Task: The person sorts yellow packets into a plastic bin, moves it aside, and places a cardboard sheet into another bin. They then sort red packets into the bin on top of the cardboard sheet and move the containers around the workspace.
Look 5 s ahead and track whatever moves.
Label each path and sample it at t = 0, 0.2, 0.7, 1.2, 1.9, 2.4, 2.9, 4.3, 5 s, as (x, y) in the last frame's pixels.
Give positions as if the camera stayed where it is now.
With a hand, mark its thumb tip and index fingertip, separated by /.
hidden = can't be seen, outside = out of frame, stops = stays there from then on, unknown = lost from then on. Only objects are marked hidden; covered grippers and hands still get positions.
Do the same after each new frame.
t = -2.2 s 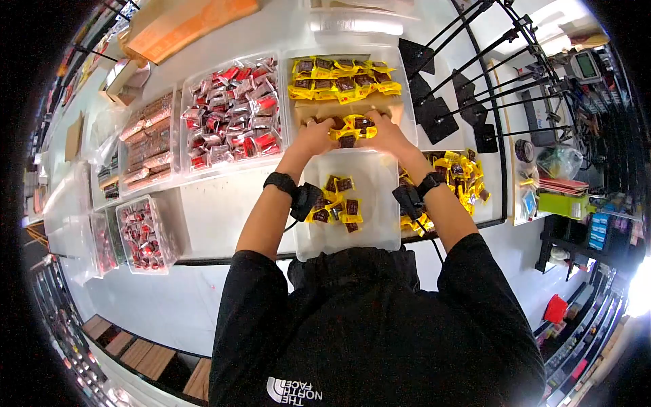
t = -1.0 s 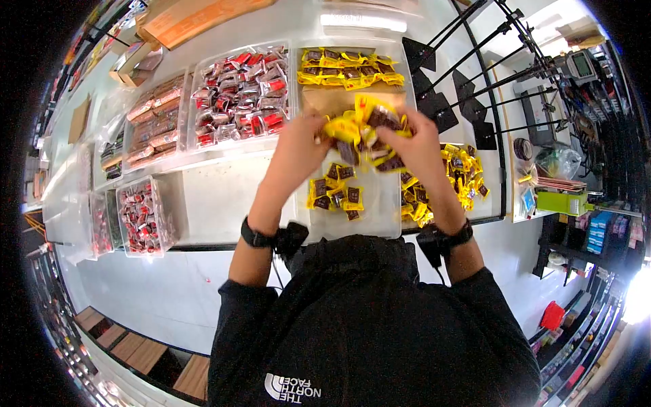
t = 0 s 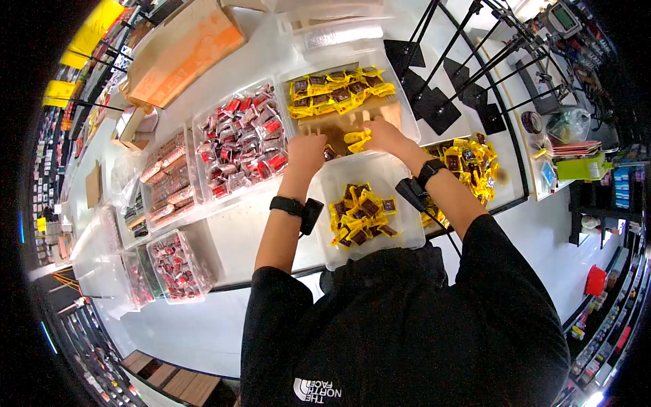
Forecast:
yellow snack packet: (329, 152) (333, 149) (311, 147) (360, 196) hidden hidden hidden hidden hidden
small bunch of yellow packets: (357, 139) (355, 141) (346, 145) (347, 143) (367, 213) hidden hidden hidden hidden
yellow snack packet: hidden hidden (324, 157) (324, 157) (325, 149) (356, 213) hidden hidden hidden
handful of yellow packets: hidden hidden hidden hidden hidden (341, 98) (337, 92) (340, 94) (348, 128)
left hand: (321, 146)/(321, 144) (328, 145)/(329, 142) (296, 144)/(294, 147) (344, 185)/(345, 181) (321, 143)/(321, 141) (351, 205)/(349, 203) (302, 109)/(302, 85) (310, 92)/(320, 74) (316, 128)/(320, 105)
right hand: (365, 144)/(363, 128) (360, 148)/(360, 128) (357, 146)/(360, 138) (361, 134)/(358, 131) (372, 221)/(372, 214) (386, 177)/(384, 172) (376, 94)/(371, 70) (366, 81)/(349, 70) (378, 163)/(374, 151)

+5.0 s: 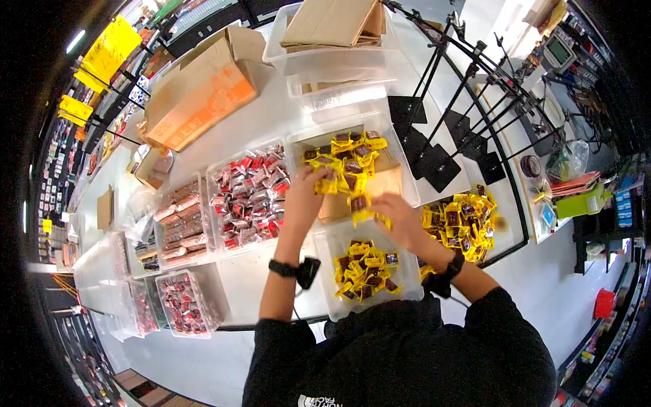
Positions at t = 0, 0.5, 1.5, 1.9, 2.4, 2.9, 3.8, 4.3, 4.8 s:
handful of yellow packets: (351, 195) (367, 269) hidden hidden hidden hidden hidden hidden hidden
handful of yellow packets: hidden (349, 167) (348, 167) (346, 157) (343, 158) (346, 162) (361, 246) hidden hidden
handful of yellow packets: hidden hidden hidden hidden hidden hidden (347, 209) (347, 209) (353, 198)
left hand: (322, 195)/(326, 174) (355, 280)/(364, 266) (346, 182)/(338, 152) (339, 160)/(323, 144) (340, 162)/(328, 143) (343, 167)/(330, 152) (346, 246)/(345, 241) (331, 240)/(329, 231) (349, 204)/(329, 189)
right hand: (378, 227)/(374, 216) (376, 287)/(374, 267) (355, 180)/(348, 150) (353, 157)/(355, 129) (351, 159)/(337, 132) (352, 165)/(343, 143) (368, 262)/(365, 241) (376, 247)/(377, 230) (354, 197)/(375, 183)

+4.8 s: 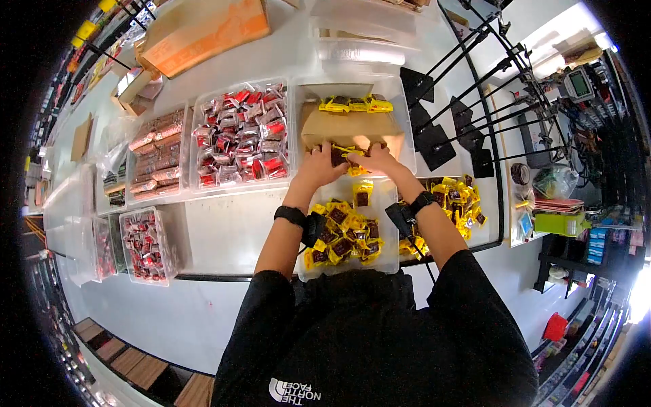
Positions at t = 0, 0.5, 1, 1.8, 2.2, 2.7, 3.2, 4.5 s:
handful of yellow packets: (349, 155) (348, 154) (352, 202) hidden hidden hidden hidden hidden
handful of yellow packets: hidden hidden (346, 157) (346, 157) (343, 153) (339, 158) (351, 231) hidden
small bunch of yellow packets: hidden hidden hidden hidden hidden (382, 168) (382, 168) (362, 166)
left hand: (344, 160)/(326, 140) (352, 166)/(345, 145) (356, 213)/(348, 194) (328, 160)/(323, 143) (335, 156)/(322, 138) (339, 151)/(337, 145) (354, 242)/(353, 226) (352, 167)/(346, 168)
right hand: (349, 154)/(372, 146) (342, 156)/(351, 144) (358, 204)/(360, 198) (365, 160)/(372, 149) (342, 163)/(354, 142) (332, 168)/(334, 147) (351, 251)/(350, 227) (365, 167)/(368, 164)

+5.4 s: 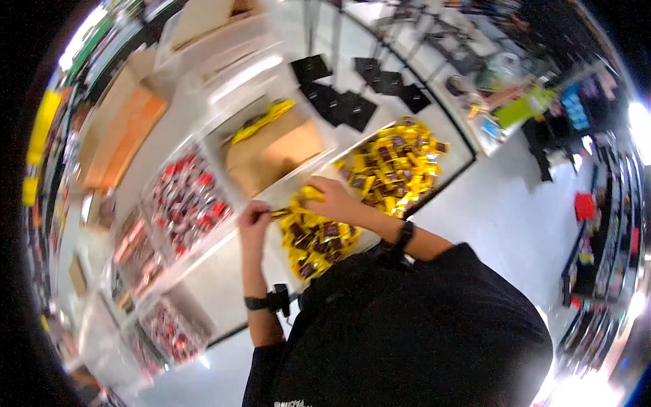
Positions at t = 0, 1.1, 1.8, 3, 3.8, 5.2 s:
folded brown cardboard: (275, 153) (275, 153) (275, 153) (275, 153) (275, 153) (271, 138)
handful of yellow packets: (262, 120) (262, 120) (262, 120) (272, 117) (307, 188) hidden
left hand: (282, 212)/(282, 206) (289, 170)/(290, 168) (272, 181)/(273, 174) (259, 118)/(250, 116) (300, 205)/(296, 187) (250, 156)/(238, 150)
right hand: (323, 205)/(319, 191) (304, 166)/(305, 164) (300, 167)/(296, 158) (270, 101)/(284, 93) (317, 187)/(319, 187) (295, 137)/(290, 118)

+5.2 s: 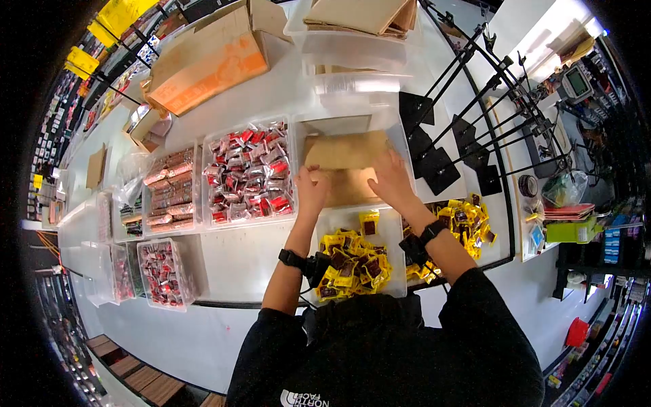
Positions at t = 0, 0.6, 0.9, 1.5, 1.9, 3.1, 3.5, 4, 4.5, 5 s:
folded brown cardboard: (348, 165) (368, 150) (374, 149) (372, 154) (354, 158) (359, 138) hidden outside outside (324, 10)
large clear plastic bin: (351, 163) (371, 152) (373, 148) (369, 145) (374, 153) (375, 153) (372, 156) (368, 156) (368, 159) (374, 171)
left hand: (322, 173)/(312, 162) (342, 173)/(332, 153) (335, 177)/(327, 155) (329, 182)/(321, 179) (319, 180)/(314, 180) (317, 189)/(312, 186) (322, 194)/(316, 192) (318, 196)/(314, 193) (317, 195)/(313, 190) (321, 202)/(316, 194)
right hand: (371, 176)/(374, 156) (365, 182)/(367, 145) (338, 172)/(338, 141) (330, 167)/(327, 159) (344, 145)/(347, 142) (437, 134)/(412, 109) unknown

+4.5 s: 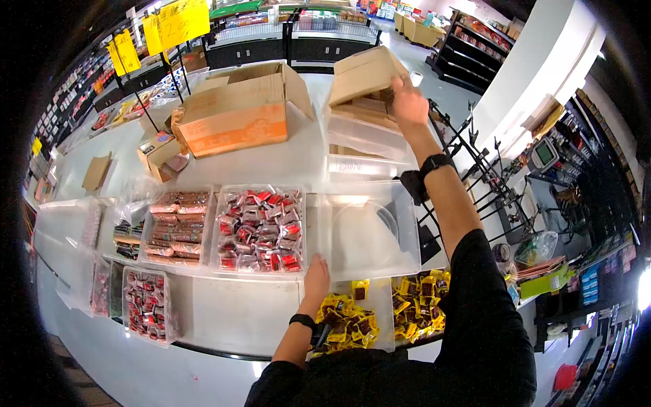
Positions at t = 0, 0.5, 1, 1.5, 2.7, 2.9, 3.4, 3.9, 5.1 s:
folded brown cardboard: (366, 78) (360, 103) (360, 103) (360, 103) (360, 103) (360, 103) (360, 103) hidden hidden
clear bin of red packets: (259, 230) (259, 230) (259, 230) (259, 230) (259, 230) (259, 230) (257, 235) (247, 247) (242, 326)
left hand: (325, 256)/(320, 252) (327, 263)/(322, 256) (327, 286)/(323, 279) (310, 339)/(301, 328) (220, 277)/(226, 274) (228, 277)/(224, 259) (224, 270)/(228, 264) (218, 283)/(227, 279) (206, 352)/(213, 350)
right hand: (403, 87)/(397, 72) (394, 150)/(406, 124) (428, 341)/(437, 332) (387, 318)/(393, 305) (379, 336)/(397, 328) (348, 353)/(364, 343) (324, 378)/(337, 370) (316, 364)/(319, 359) (281, 354)/(282, 352)

